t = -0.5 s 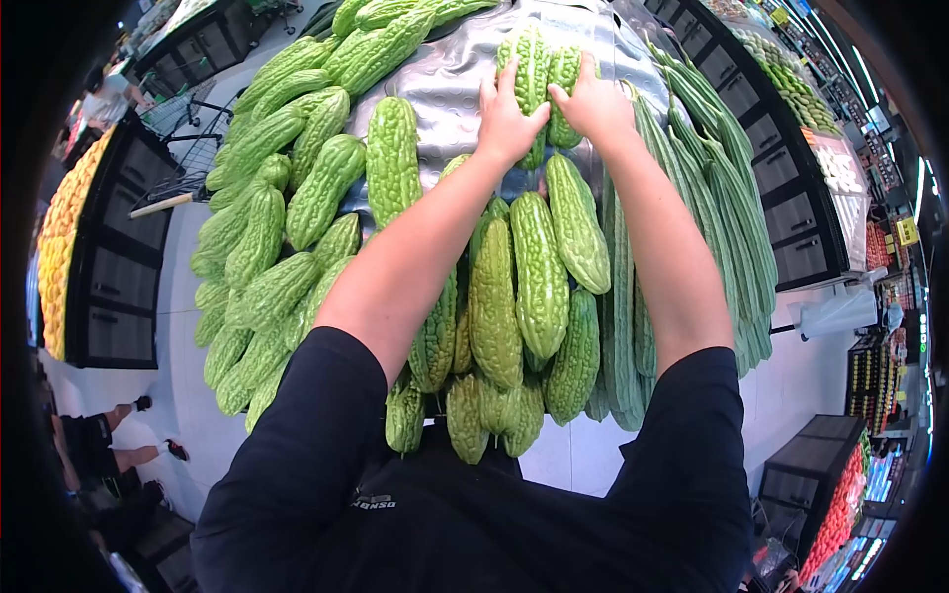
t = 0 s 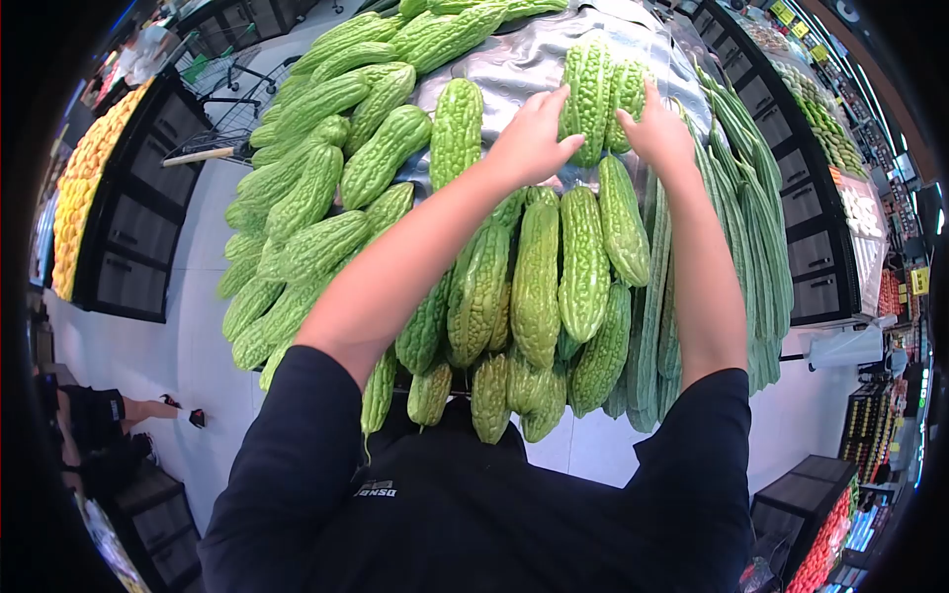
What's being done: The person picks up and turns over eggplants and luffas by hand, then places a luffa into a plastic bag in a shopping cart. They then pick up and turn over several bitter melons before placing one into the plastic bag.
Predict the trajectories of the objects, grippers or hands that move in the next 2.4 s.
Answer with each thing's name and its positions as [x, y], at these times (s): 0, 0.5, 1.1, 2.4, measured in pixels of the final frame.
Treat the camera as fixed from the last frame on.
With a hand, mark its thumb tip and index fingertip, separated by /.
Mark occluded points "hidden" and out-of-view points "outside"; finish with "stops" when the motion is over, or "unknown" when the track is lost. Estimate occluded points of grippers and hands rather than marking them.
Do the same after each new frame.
green bitter melon: [317, 248] [317, 248] [304, 246] [379, 357]
left hand: [581, 138]/[564, 90] [334, 259]/[327, 215] [308, 252]/[299, 214] [349, 393]/[362, 338]
right hand: [619, 112]/[652, 82] [530, 292]/[554, 238] [425, 355]/[443, 314] [354, 423]/[402, 378]

